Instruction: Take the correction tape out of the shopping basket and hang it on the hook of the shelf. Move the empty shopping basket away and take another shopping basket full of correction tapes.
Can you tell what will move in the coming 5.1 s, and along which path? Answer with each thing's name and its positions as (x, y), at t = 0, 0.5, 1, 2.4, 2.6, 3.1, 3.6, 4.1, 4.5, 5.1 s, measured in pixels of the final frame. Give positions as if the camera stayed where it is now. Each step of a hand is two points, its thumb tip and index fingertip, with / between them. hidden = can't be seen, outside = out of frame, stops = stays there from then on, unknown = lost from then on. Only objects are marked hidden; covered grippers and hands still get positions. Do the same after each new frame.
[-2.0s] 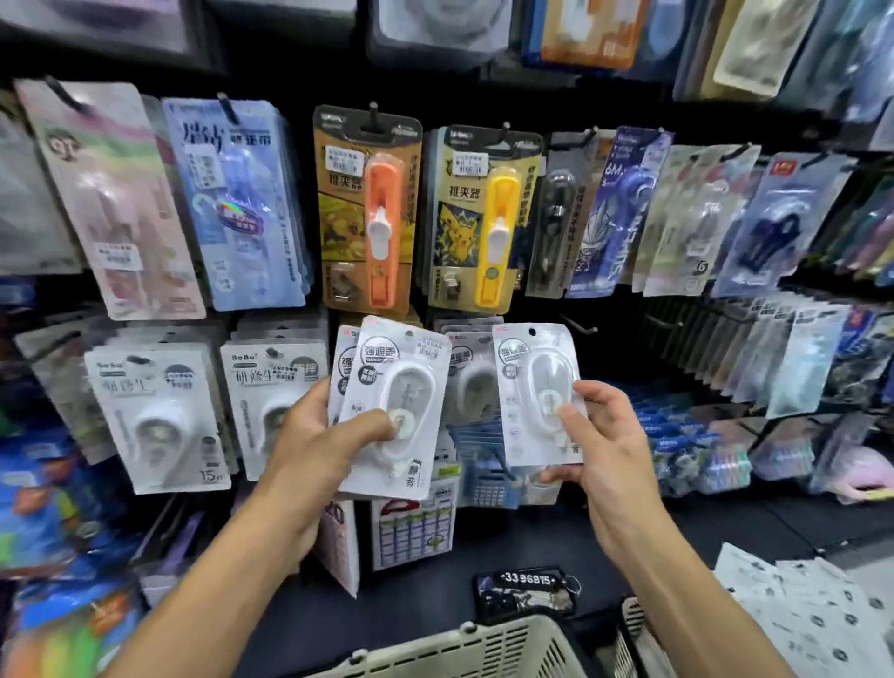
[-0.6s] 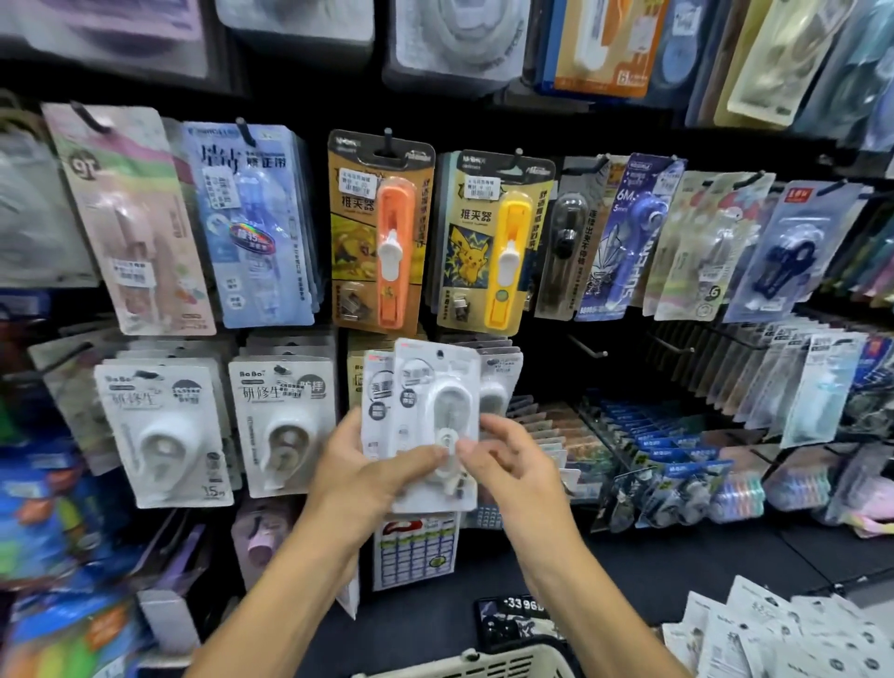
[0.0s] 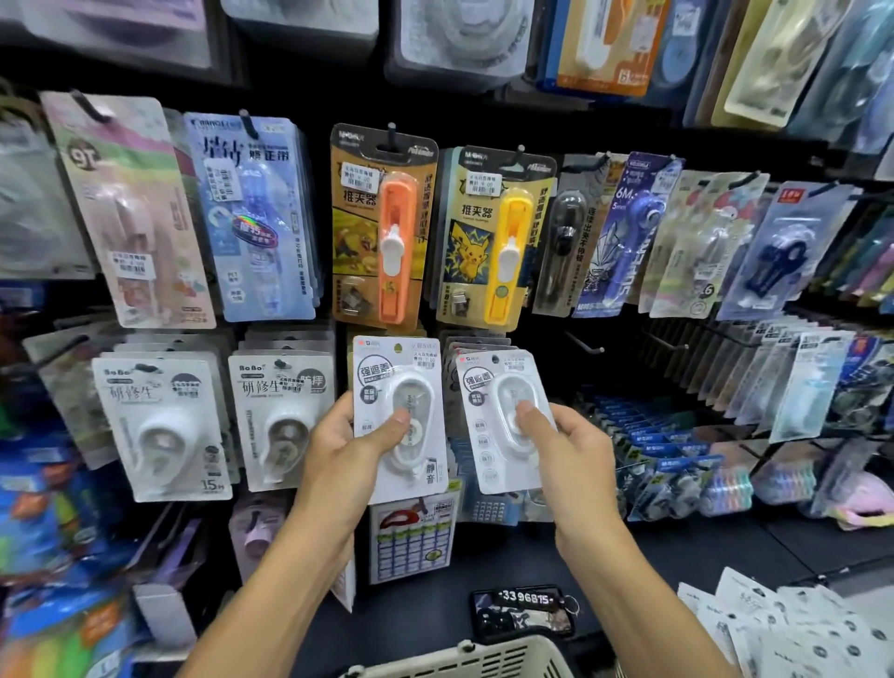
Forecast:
white correction tape pack with round logo: (400, 418) (399, 414) (463, 419) (472, 388) stops
empty beige shopping basket: (475, 664) (475, 664) (475, 664) (475, 664) outside outside outside hidden hidden hidden
beige shopping basket full of correction tapes: (789, 643) (789, 643) (789, 643) (789, 643) (789, 643) (789, 643) (789, 643) (789, 643) (789, 643) outside
left hand: (405, 415)/(402, 388) (402, 409)/(400, 380) (440, 423)/(430, 393) (389, 591)/(385, 489) outside/(393, 603) outside/(401, 663) outside/(357, 656) outside/(585, 642) outside outside
right hand: (526, 401)/(516, 410) (509, 404)/(503, 416) (477, 420)/(494, 392) (514, 584)/(507, 537) outside outside outside outside outside outside

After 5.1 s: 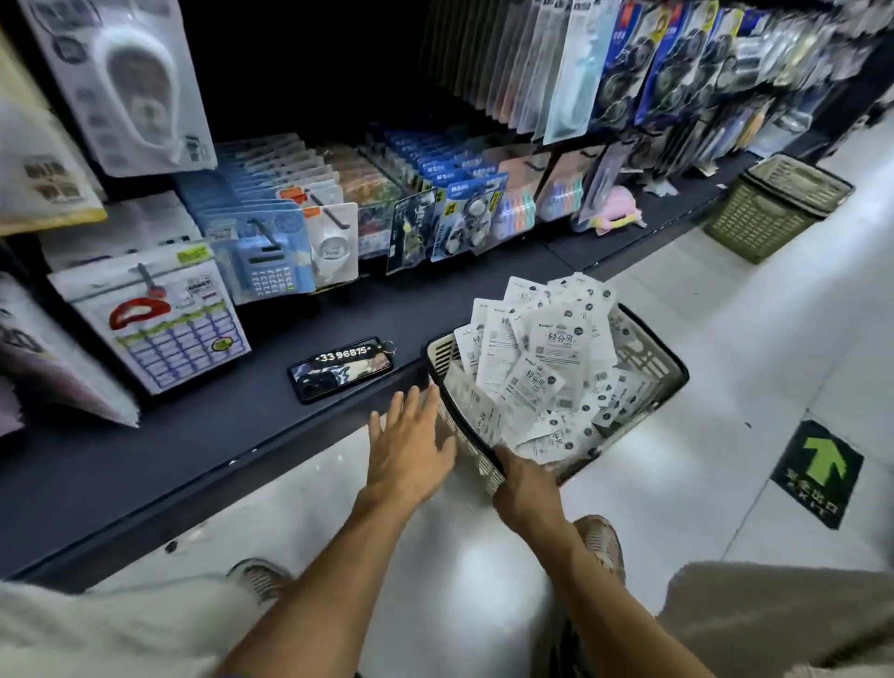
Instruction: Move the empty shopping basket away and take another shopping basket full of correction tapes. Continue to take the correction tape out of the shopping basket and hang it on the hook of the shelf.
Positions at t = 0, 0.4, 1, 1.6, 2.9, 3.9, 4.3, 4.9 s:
beige shopping basket full of correction tapes: (552, 384) (498, 384) (314, 146) stops
white BoBo correction tape pack: hidden hidden (402, 488) (367, 383) (317, 111) outside stops
white BoBo correction tape pack: hidden hidden hidden (299, 439) (217, 118) (213, 64) (283, 49) (347, 80)
white BoBo correction tape pack: hidden hidden hidden hidden hidden hidden (257, 113) (204, 102)
left hand: (450, 429)/(429, 377) (432, 422)/(428, 398) (375, 518)/(336, 455) (287, 408)/(295, 406) (268, 87)/(259, 107) (246, 23)/outside (265, 56)/(236, 14) (162, 78)/(129, 22)
right hand: (509, 490)/(494, 452) (429, 535)/(420, 522) (413, 496)/(435, 467) (377, 392)/(373, 403) (332, 85)/(334, 83) (252, 31)/(260, 11) (298, 44)/(303, 50) (362, 63)/(363, 33)

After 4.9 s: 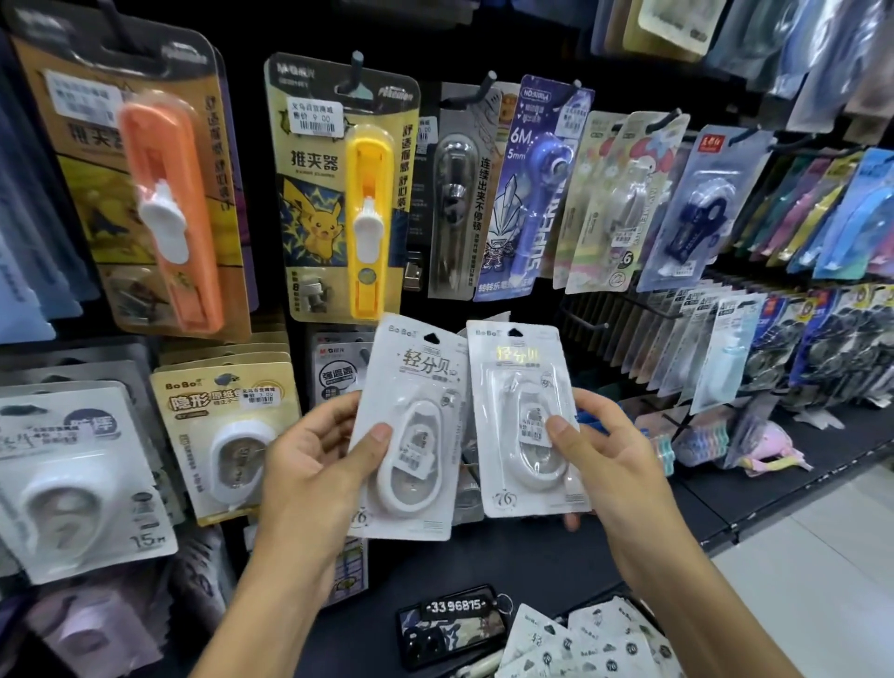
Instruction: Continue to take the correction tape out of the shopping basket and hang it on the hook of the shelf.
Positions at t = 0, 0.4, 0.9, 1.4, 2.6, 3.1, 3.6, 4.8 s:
white BoBo correction tape pack: (528, 418) (515, 414) (477, 390) (441, 367) hidden hidden hidden hidden
white BoBo correction tape pack: (409, 428) (382, 413) (501, 421) (478, 382) (465, 369) stops
left hand: (391, 432)/(381, 397) (353, 420)/(350, 390) (422, 426)/(411, 375) (451, 462)/(434, 387) outside outside outside outside
right hand: (547, 417)/(549, 392) (542, 410)/(567, 390) (502, 429)/(528, 387) (496, 431)/(501, 379) outside outside outside outside

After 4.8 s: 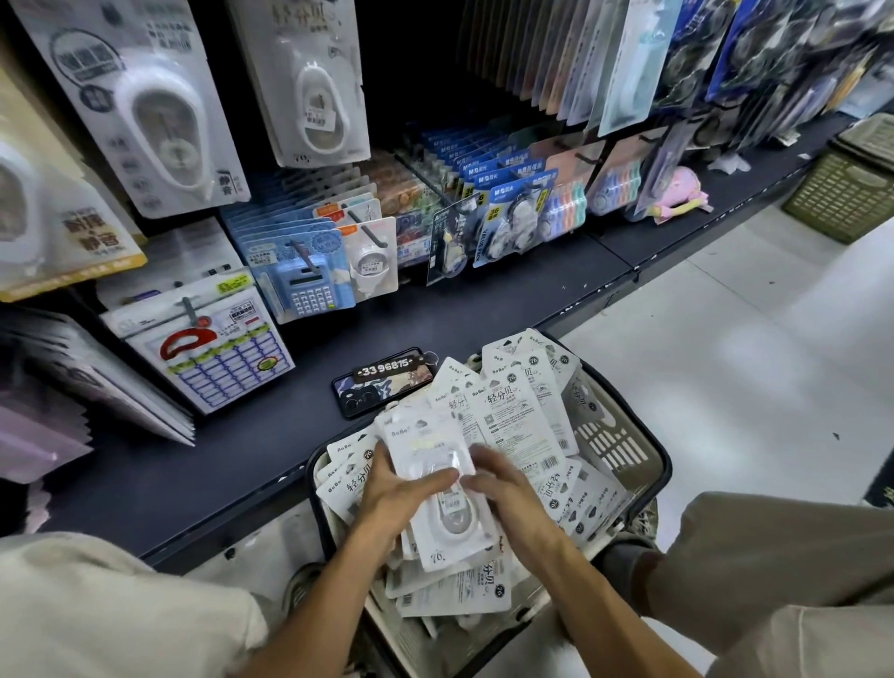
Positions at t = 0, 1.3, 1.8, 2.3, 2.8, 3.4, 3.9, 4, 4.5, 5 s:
white BoBo correction tape pack: hidden hidden hidden hidden hidden (455, 479) (392, 121) (386, 90) (306, 27) hidden
white BoBo correction tape pack: hidden (441, 507) (444, 496) (470, 496) (459, 492) (382, 394) (215, 183) (163, 197) (228, 154) (360, 75)
white BoBo correction tape pack: (441, 489) hidden hidden hidden hidden hidden hidden hidden hidden (248, 153)
left hand: (458, 482)/(416, 444) (448, 479)/(422, 451) (469, 526)/(414, 436) (481, 544)/(461, 494) (476, 498)/(435, 464) (472, 484)/(437, 440) (236, 206)/(176, 89) (178, 197)/(128, 90) (243, 160)/(209, 95) (242, 173)/(184, 81)
right hand: (463, 469)/(467, 444) (478, 429)/(469, 436) (445, 527)/(444, 454) (478, 438)/(456, 463) (523, 457)/(552, 419) (476, 458)/(486, 443) (377, 138)/(428, 87) (351, 86)/(411, 45) (290, 63)/(324, 61) (374, 82)/(367, 108)

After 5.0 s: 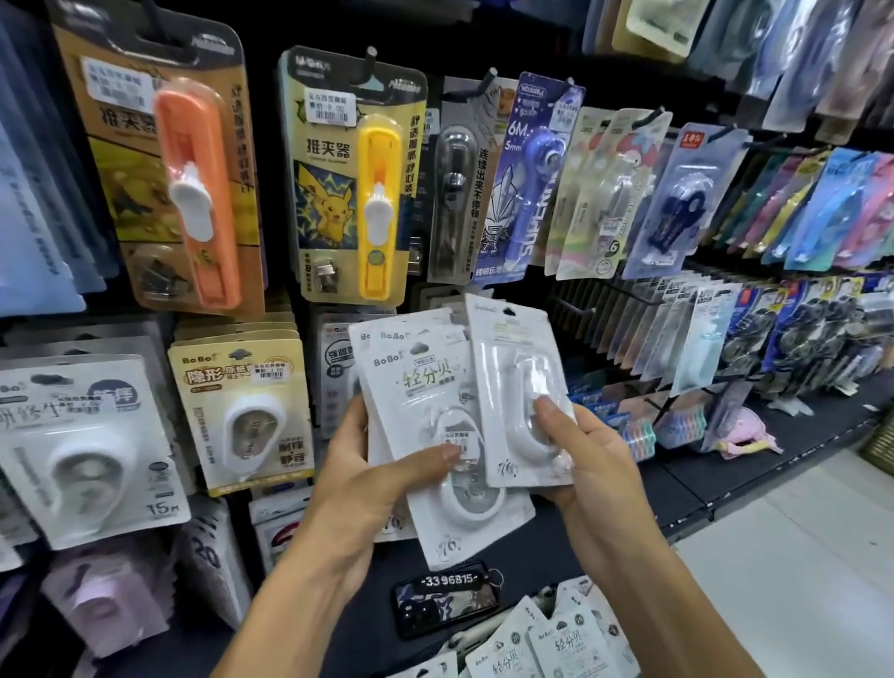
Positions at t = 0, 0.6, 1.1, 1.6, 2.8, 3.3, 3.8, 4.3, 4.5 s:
white BoBo correction tape pack: (521, 391) (527, 402) (489, 364) hidden hidden hidden hidden hidden hidden
white BoBo correction tape pack: (450, 447) (436, 461) (440, 443) (523, 398) hidden hidden hidden hidden hidden
white BoBo correction tape pack: hidden hidden hidden (405, 423) (513, 391) (488, 355) hidden hidden hidden
white BoBo correction tape pack: hidden hidden hidden hidden (414, 407) (419, 416) (497, 405) (517, 404) (494, 378)
left hand: (458, 476)/(409, 385) (433, 487)/(404, 397) (440, 463)/(402, 389) (432, 440)/(394, 382) (401, 411)/(396, 375) (402, 420)/(397, 392) (459, 427)/(462, 398) (433, 427)/(410, 360) (439, 441)/(420, 366)
right hand: (536, 406)/(517, 405) (539, 405)/(536, 412) (526, 396)/(536, 386) (533, 415)/(524, 410) (536, 411)/(533, 408) (490, 412)/(517, 382) (506, 420)/(531, 362) (544, 413)/(549, 380) (513, 396)/(517, 360)

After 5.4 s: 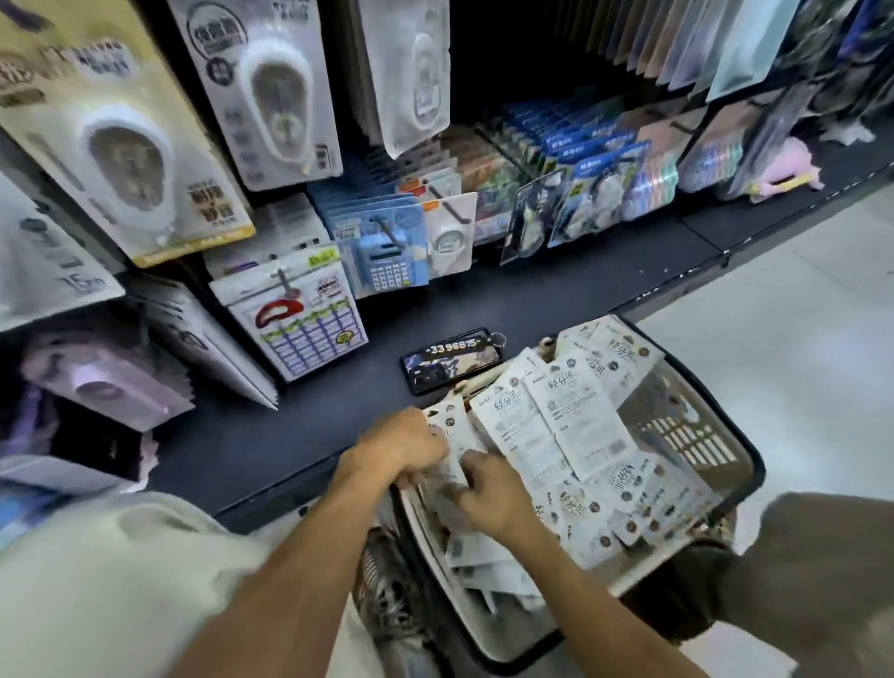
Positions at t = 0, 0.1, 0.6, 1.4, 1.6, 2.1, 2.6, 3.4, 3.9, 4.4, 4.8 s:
stack of white correction tape packs: (447, 447) (463, 443) (474, 440) (478, 460) (476, 452) (480, 462) (477, 431) (520, 452) (514, 476) (497, 441) (495, 420)
left hand: (452, 449)/(433, 461) (496, 449)/(462, 458) (462, 408)/(473, 428) (499, 462)/(473, 446) (499, 455)/(464, 429) (515, 457)/(442, 420) (505, 437)/(473, 409) (543, 437)/(493, 410) (544, 463)/(515, 454) (518, 470)/(467, 431) (525, 447)/(476, 414)
right hand: (450, 481)/(472, 483) (461, 460)/(482, 464) (584, 437)/(608, 414) (539, 455)/(548, 416) (555, 445)/(551, 434) (506, 484)/(505, 458) (543, 395)/(561, 411) (529, 437)/(531, 418) (503, 514)/(524, 454) (547, 450)/(562, 443) (543, 420)/(542, 406)

